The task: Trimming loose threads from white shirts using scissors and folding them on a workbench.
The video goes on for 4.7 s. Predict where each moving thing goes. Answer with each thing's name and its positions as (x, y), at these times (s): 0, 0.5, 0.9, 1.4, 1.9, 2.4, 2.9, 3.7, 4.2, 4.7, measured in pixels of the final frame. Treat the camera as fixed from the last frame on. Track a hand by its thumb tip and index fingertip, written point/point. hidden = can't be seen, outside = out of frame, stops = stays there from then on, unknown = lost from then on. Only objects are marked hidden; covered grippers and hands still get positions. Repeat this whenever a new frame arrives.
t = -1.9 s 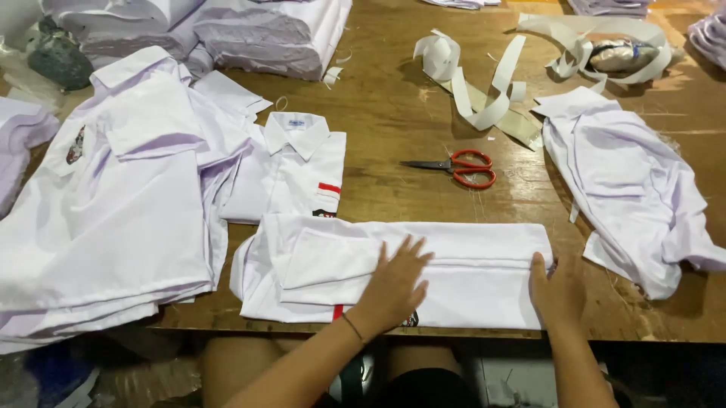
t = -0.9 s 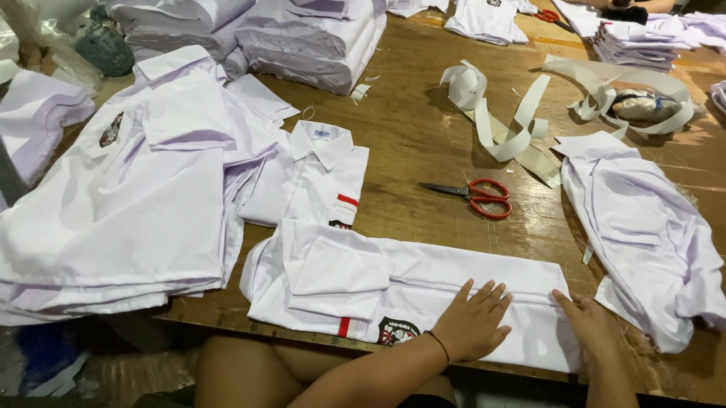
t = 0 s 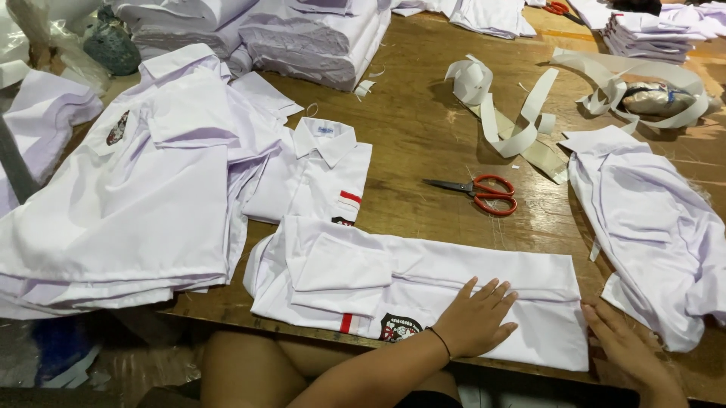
white collared shirt with badge: (415, 295) (418, 293) (419, 292) (422, 288) (406, 284) (390, 281) stops
left hand: (514, 327)/(514, 294) (514, 324)/(515, 294) (514, 323)/(515, 295) (512, 308)/(517, 287) (523, 238)/(514, 255) (484, 261)/(477, 233) (519, 261)/(508, 245) (519, 252)/(517, 251) (514, 271)/(526, 258) (492, 360)/(496, 300)
right hand: (587, 310)/(581, 300) (571, 291)/(573, 295) (570, 290)/(566, 291) (574, 282)/(574, 280) (516, 276)/(524, 267) (481, 317)/(493, 292) (531, 354)/(542, 330) (532, 348)/(529, 352) (512, 345)/(508, 333) (493, 340)/(490, 324)

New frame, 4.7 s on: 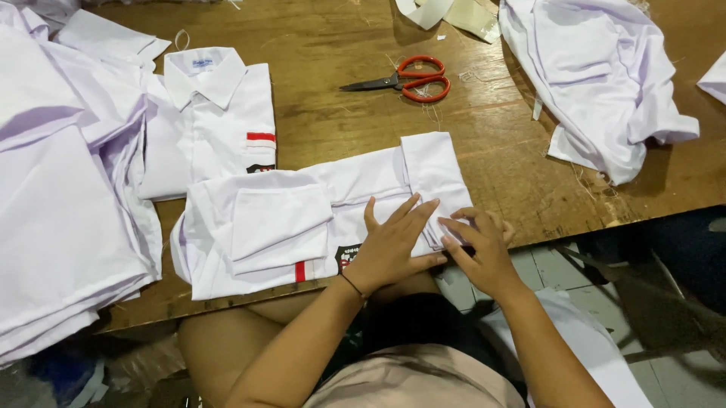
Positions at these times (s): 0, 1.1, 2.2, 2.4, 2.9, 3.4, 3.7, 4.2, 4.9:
left hand: (445, 262)/(438, 201) (431, 253)/(427, 206) (426, 253)/(424, 210) (425, 254)/(423, 211) (428, 254)/(425, 211) (426, 252)/(422, 207) (421, 238)/(409, 192) (433, 162)/(431, 134) (465, 132)/(449, 138)
right hand: (446, 240)/(440, 224) (479, 184)/(499, 189) (431, 113)/(437, 121) (443, 114)/(441, 97) (446, 92)/(442, 100) (432, 114)/(430, 117) (431, 199)/(443, 175) (444, 223)/(460, 201) (472, 204)/(471, 215)

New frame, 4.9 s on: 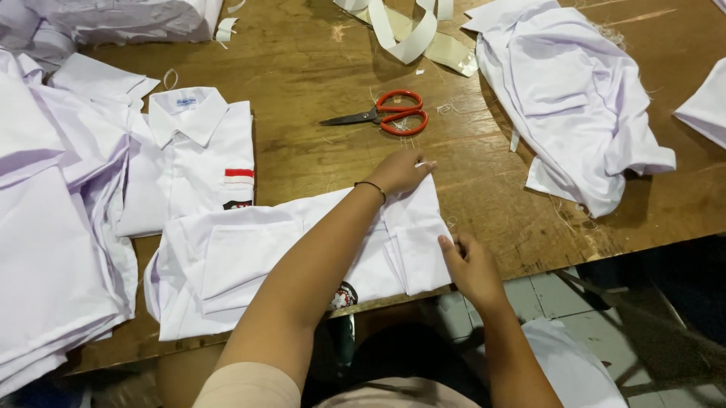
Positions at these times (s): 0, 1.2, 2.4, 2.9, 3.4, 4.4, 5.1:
white collared shirt with badge: (297, 254) (301, 257) (298, 258) (295, 256) (293, 256) (307, 250) (216, 279)
left hand: (435, 166)/(422, 171) (399, 186)/(391, 173) (398, 178)/(392, 181) (390, 181)/(378, 168) (405, 217)/(403, 192) (386, 263)/(391, 231) (264, 227)/(292, 195)
right hand: (444, 238)/(446, 248) (414, 288)/(397, 272) (402, 256)/(396, 245) (376, 274)/(388, 240) (392, 275)/(398, 249) (416, 212)/(433, 204) (285, 222)/(303, 198)

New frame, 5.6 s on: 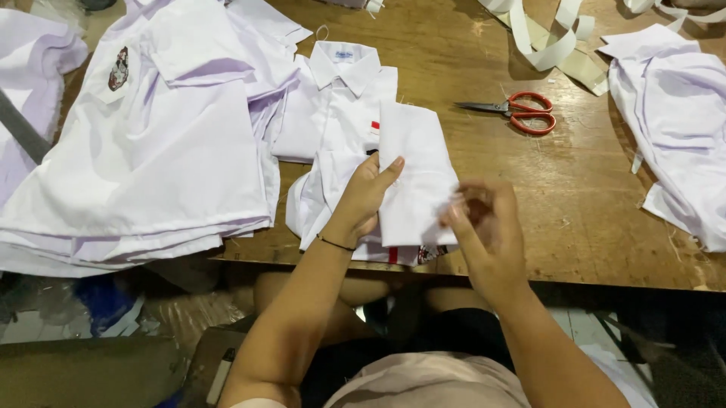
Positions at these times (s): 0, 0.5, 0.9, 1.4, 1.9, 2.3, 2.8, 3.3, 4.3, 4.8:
white collared shirt with badge: (391, 190) (394, 190) (390, 204) (381, 205) (378, 205) (374, 207) (377, 209) (376, 206) (377, 207) (370, 209)
left hand: (404, 155)/(405, 156) (390, 153)/(392, 150) (357, 179)/(358, 175) (342, 187)/(347, 180) (337, 181)/(326, 170) (334, 187)/(323, 154) (367, 202)/(351, 177) (374, 207)/(351, 175) (372, 207)/(351, 177) (411, 232)/(397, 198)
right hand: (453, 208)/(463, 181) (409, 288)/(425, 256) (421, 289)/(437, 252) (422, 301)/(434, 273) (445, 170)/(442, 158) (429, 165)/(429, 161) (466, 157)/(468, 151) (430, 212)/(424, 185) (428, 266)/(415, 235) (415, 162)/(410, 165)

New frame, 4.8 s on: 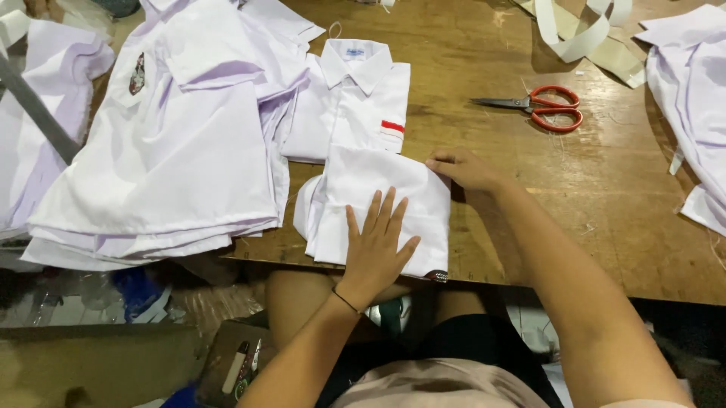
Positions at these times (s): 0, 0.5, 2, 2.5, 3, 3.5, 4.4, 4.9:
left hand: (419, 236)/(406, 200) (413, 242)/(406, 207) (374, 221)/(376, 208) (352, 217)/(359, 206) (314, 221)/(325, 212) (319, 230)/(328, 221) (416, 251)/(405, 211) (416, 259)/(402, 215)
right hand: (427, 162)/(423, 165) (433, 174)/(435, 173) (356, 165)/(360, 154) (437, 135)/(440, 126) (345, 241)/(347, 231) (384, 231)/(391, 230) (433, 250)/(430, 232) (449, 255)/(447, 255)

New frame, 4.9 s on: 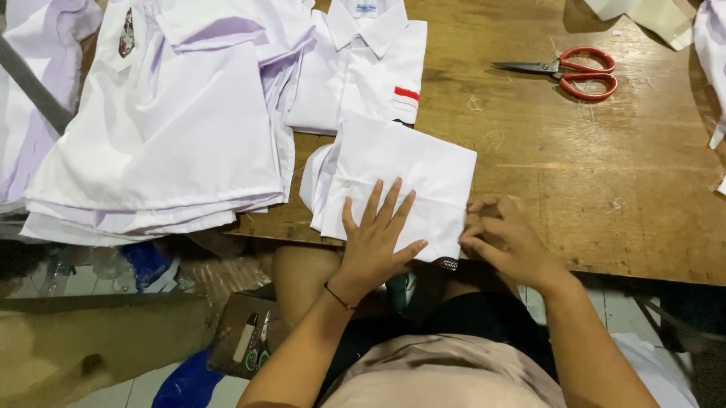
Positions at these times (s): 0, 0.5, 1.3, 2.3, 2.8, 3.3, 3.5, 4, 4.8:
white collared shirt with badge: (395, 188) (391, 187) (400, 186) (487, 184) (487, 189) (488, 183) (492, 179) (487, 184) (483, 183)
left hand: (428, 242)/(414, 195) (381, 252)/(385, 239) (332, 230)/(312, 194) (433, 150)/(424, 127) (443, 128)/(435, 122) (449, 123)/(445, 118) (444, 113)/(440, 111) (435, 126)/(430, 118) (564, 267)/(570, 219)
right hand: (464, 239)/(462, 239) (421, 278)/(410, 246) (379, 221)/(356, 181) (499, 212)/(501, 190) (547, 131)/(544, 115) (529, 136)/(526, 123) (540, 123)/(546, 114) (531, 123)/(529, 110) (509, 127)/(511, 122)

